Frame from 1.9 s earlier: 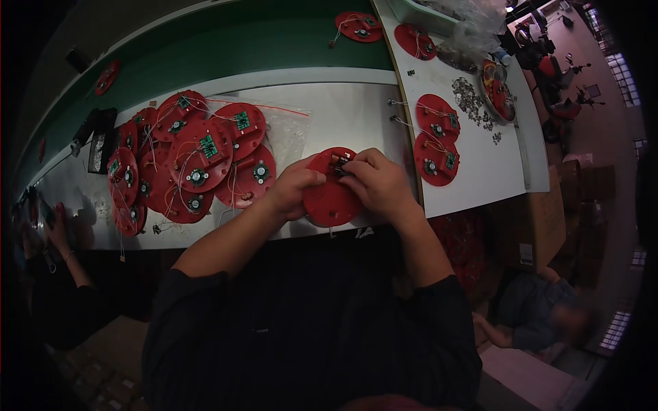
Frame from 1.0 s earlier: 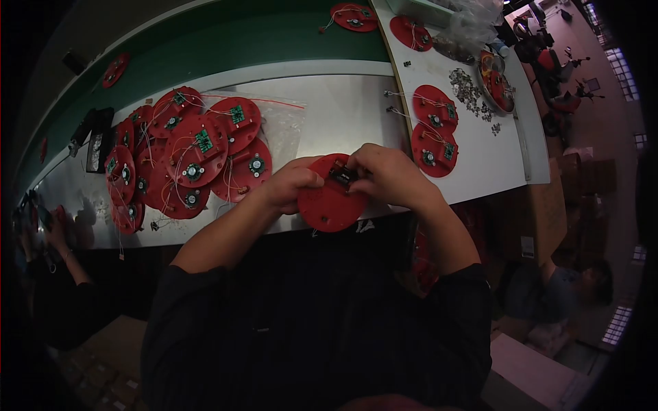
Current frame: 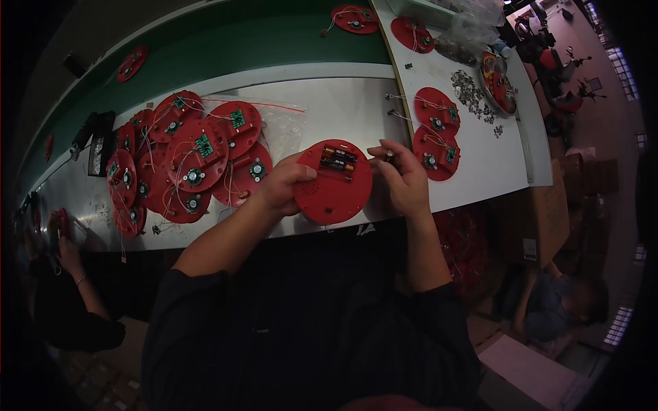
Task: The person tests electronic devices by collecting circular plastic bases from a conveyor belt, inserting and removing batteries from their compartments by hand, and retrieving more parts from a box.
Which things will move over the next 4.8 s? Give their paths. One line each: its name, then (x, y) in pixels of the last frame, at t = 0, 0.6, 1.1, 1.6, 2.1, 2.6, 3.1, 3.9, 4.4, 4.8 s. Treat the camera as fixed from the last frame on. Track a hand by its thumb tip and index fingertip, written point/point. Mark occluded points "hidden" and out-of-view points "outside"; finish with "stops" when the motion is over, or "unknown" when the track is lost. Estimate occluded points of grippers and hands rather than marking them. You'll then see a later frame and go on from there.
red circular plastic base: (333, 182) (333, 181) (331, 179) (332, 179) (329, 187) (330, 197) (332, 180) (329, 172) stops
black and gold battery: (340, 154) (340, 153) (338, 151) (339, 152) (338, 157) (346, 167) (337, 151) (331, 144) stops
black and gold battery: (390, 156) (382, 164) (384, 175) (376, 181) (338, 172) (340, 181) (333, 170) (330, 164) stops
left hand: (312, 172)/(339, 154) (311, 174)/(339, 154) (311, 172)/(337, 151) (312, 171)/(338, 151) (317, 174)/(341, 157) (323, 185)/(347, 167) (313, 169)/(339, 153) (310, 166)/(333, 143) unknown
right hand: (383, 162)/(379, 143) (380, 172)/(381, 156) (380, 180)/(387, 171) (378, 188)/(387, 183) (340, 178)/(341, 166) (338, 186)/(348, 157) (348, 172)/(361, 142) (336, 199)/(363, 144) (343, 198)/(361, 145) (337, 197)/(362, 144)

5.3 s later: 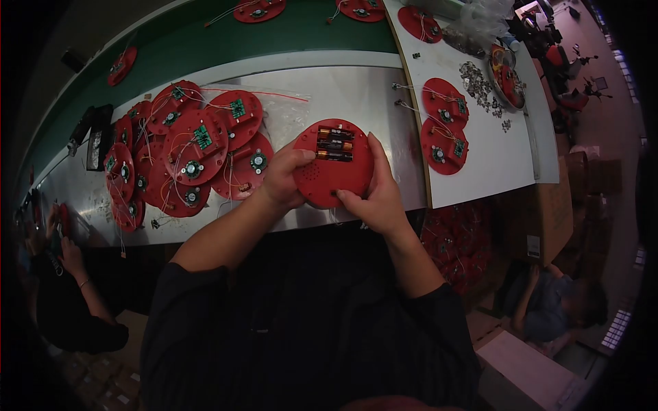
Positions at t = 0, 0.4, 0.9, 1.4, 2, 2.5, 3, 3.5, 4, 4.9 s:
right hand: (341, 191)/(370, 136) (348, 187)/(369, 138) (352, 185)/(369, 137) (355, 182)/(371, 138) unknown

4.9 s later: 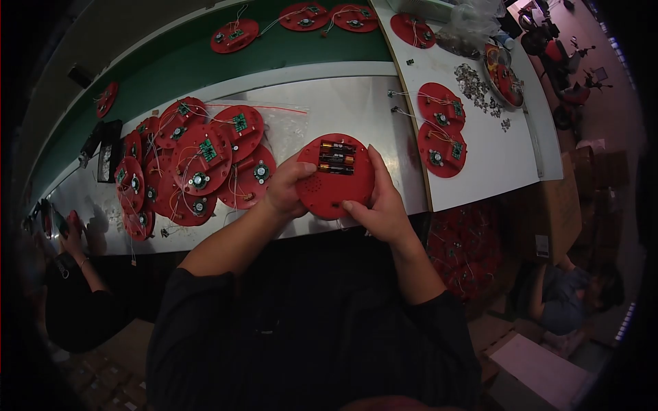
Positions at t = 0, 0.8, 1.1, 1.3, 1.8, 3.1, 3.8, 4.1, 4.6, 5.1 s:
red circular plastic base: (335, 177) (320, 169) (324, 168) (331, 167) (337, 121) (115, 137) (204, 266) hidden hidden hidden
red circular plastic base: (355, 18) (355, 18) (355, 18) (355, 18) (355, 18) (355, 18) (355, 18) (355, 18) (355, 18) (370, 20)
black and gold battery: (338, 147) (323, 138) (325, 138) (332, 136) hidden (363, 141) (348, 149) (342, 152) (337, 125) (356, 136)
black and gold battery: (337, 157) (322, 149) (325, 149) (332, 148) hidden hidden hidden hidden hidden hidden
black and gold battery: (336, 167) (322, 160) (325, 160) (331, 158) hidden hidden hidden hidden hidden hidden
bunch of black and gold batteries: hidden hidden hidden hidden hidden (367, 150) (353, 150) (346, 160) (337, 138) (358, 149)
left hand: (313, 167)/(341, 145) (297, 157)/(320, 135) (301, 155)/(325, 133) (310, 156)/(333, 133) (324, 152)/(327, 78) (84, 186)/(87, 114) (197, 270)/(193, 260) (197, 204)/(201, 195) (118, 287)/(127, 259) (373, 16)/(369, 9)
right hand: (346, 205)/(368, 149) (330, 195)/(354, 138) (334, 194)/(355, 136) (345, 188)/(363, 134) (381, 133)/(352, 140) (365, 128)/(352, 123) (346, 130)/(334, 122) (339, 142)/(335, 130) (327, 130)/(320, 124) (353, 142)/(352, 137)

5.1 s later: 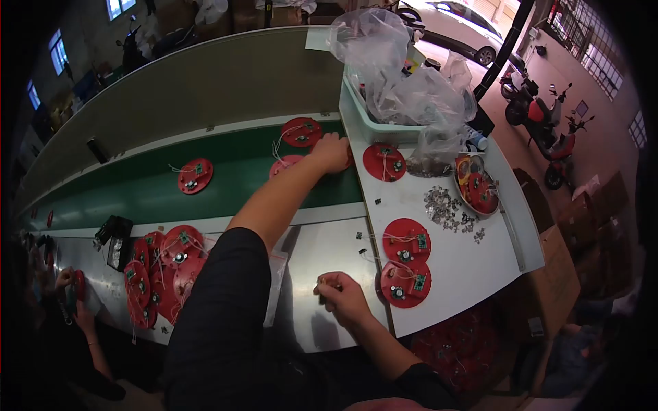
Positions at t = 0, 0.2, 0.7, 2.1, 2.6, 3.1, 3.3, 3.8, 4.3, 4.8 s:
red circular plastic base: (344, 156) (341, 156) (289, 251) (299, 344) (297, 354) (297, 357) (296, 356) (286, 333) stops
black and gold battery: (323, 281) (322, 283) (335, 289) (295, 326) (301, 337) (298, 340) (297, 341) (279, 318) (278, 312) (281, 312)
bunch of black and gold batteries: (324, 292) (324, 292) (353, 290) hidden (313, 326) (313, 329) (313, 327) (329, 298) (335, 296) (337, 295)
left hand: (345, 155)/(343, 147) (342, 152)/(341, 143) (269, 234)/(291, 224) (284, 327)/(305, 322) (290, 344)/(309, 335) (286, 347)/(310, 339) (283, 347)/(308, 339) (258, 323)/(288, 314) (258, 318)/(286, 308) (260, 318)/(287, 308)
right hand: (319, 286)/(320, 281) (318, 288)/(317, 279) (339, 284)/(339, 273) (296, 329)/(297, 322) (300, 346)/(309, 333) (298, 345)/(309, 337) (297, 345)/(309, 338) (324, 304)/(316, 290) (327, 297)/(325, 277) (330, 299)/(330, 278)

